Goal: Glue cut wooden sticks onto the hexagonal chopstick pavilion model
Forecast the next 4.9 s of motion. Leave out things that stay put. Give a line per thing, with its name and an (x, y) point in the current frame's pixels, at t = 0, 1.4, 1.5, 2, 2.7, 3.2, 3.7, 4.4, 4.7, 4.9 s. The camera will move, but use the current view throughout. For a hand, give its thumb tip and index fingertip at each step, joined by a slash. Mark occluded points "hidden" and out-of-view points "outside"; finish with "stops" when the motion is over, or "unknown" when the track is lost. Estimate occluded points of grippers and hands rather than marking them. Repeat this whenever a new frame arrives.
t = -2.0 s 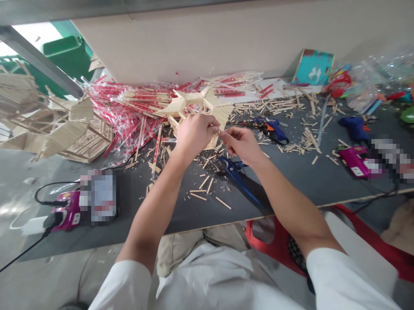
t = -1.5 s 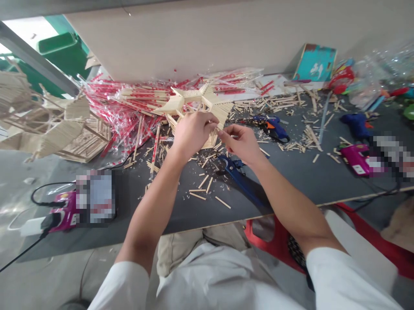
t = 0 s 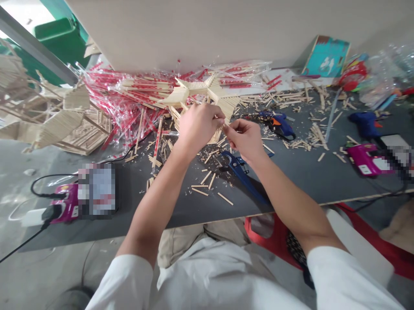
short cut wooden stick: (223, 123) (223, 121) (215, 128) (215, 128) (215, 128) (215, 128) (215, 128) hidden hidden hidden
left hand: (219, 120)/(223, 119) (216, 117)/(222, 115) (216, 119)/(219, 118) (214, 136)/(215, 132) (212, 134)/(211, 136) (213, 133)/(211, 139) (211, 134)/(211, 132) (205, 138)/(208, 128) stops
right hand: (218, 126)/(229, 134) (236, 123)/(234, 127) (232, 132)/(232, 124) (224, 130)/(220, 128) (219, 132)/(216, 131) (220, 134)/(216, 131) (221, 133)/(215, 129) (216, 132)/(210, 133) stops

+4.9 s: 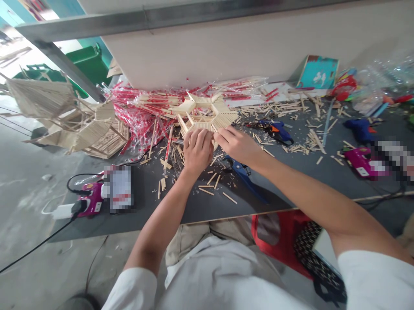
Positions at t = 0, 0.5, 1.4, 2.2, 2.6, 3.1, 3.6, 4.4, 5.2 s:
right hand: (221, 139)/(215, 141) (221, 137)/(216, 140) (224, 139)/(220, 130) (229, 141)/(224, 141) (230, 141)/(225, 142) (229, 141)/(227, 143) (232, 136)/(227, 136) (224, 141)/(228, 138) (226, 140)/(222, 137)

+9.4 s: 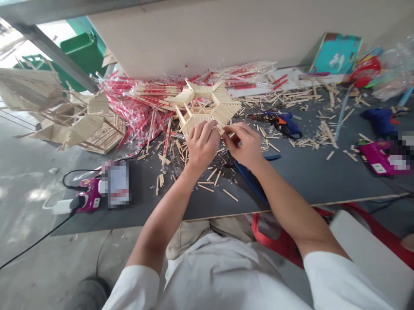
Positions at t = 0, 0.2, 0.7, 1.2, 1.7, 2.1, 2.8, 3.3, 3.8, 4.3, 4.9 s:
left hand: (217, 131)/(219, 133) (217, 132)/(220, 133) (214, 134)/(215, 130) (212, 135)/(219, 129) (213, 138)/(215, 136) (168, 117)/(178, 123) (189, 125)/(186, 129) (189, 124)/(186, 127) (190, 125)/(188, 127) stops
right hand: (226, 135)/(223, 131) (226, 135)/(223, 131) (226, 136)/(222, 130) (219, 135)/(225, 131) (222, 135)/(222, 122) (226, 133)/(225, 120) (225, 136)/(223, 120) (225, 136)/(223, 120) (224, 137)/(223, 120) (210, 116)/(206, 116) (186, 119)/(186, 124)

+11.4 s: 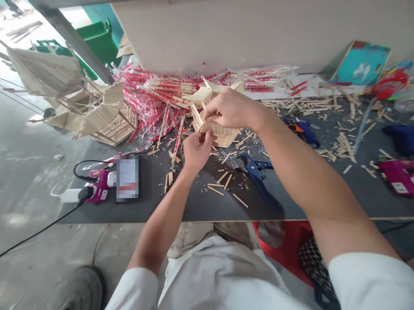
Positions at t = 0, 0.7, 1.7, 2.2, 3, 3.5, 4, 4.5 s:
hexagonal chopstick pavilion model: (218, 117) (218, 117) (232, 118) stops
blue hot glue gun with orange trigger: (303, 128) (303, 128) (303, 128) (306, 125) (318, 114) (273, 136) (267, 129) (264, 125)
left hand: (214, 130)/(215, 139) (202, 135)/(202, 125) (203, 134)/(222, 126) (206, 135)/(222, 124) (217, 129)/(215, 104) (221, 129)/(216, 101) (222, 130)/(217, 102) (224, 129)/(218, 99)
right hand: (209, 120)/(203, 124) (274, 143)/(271, 132) (304, 135)/(309, 135) unknown

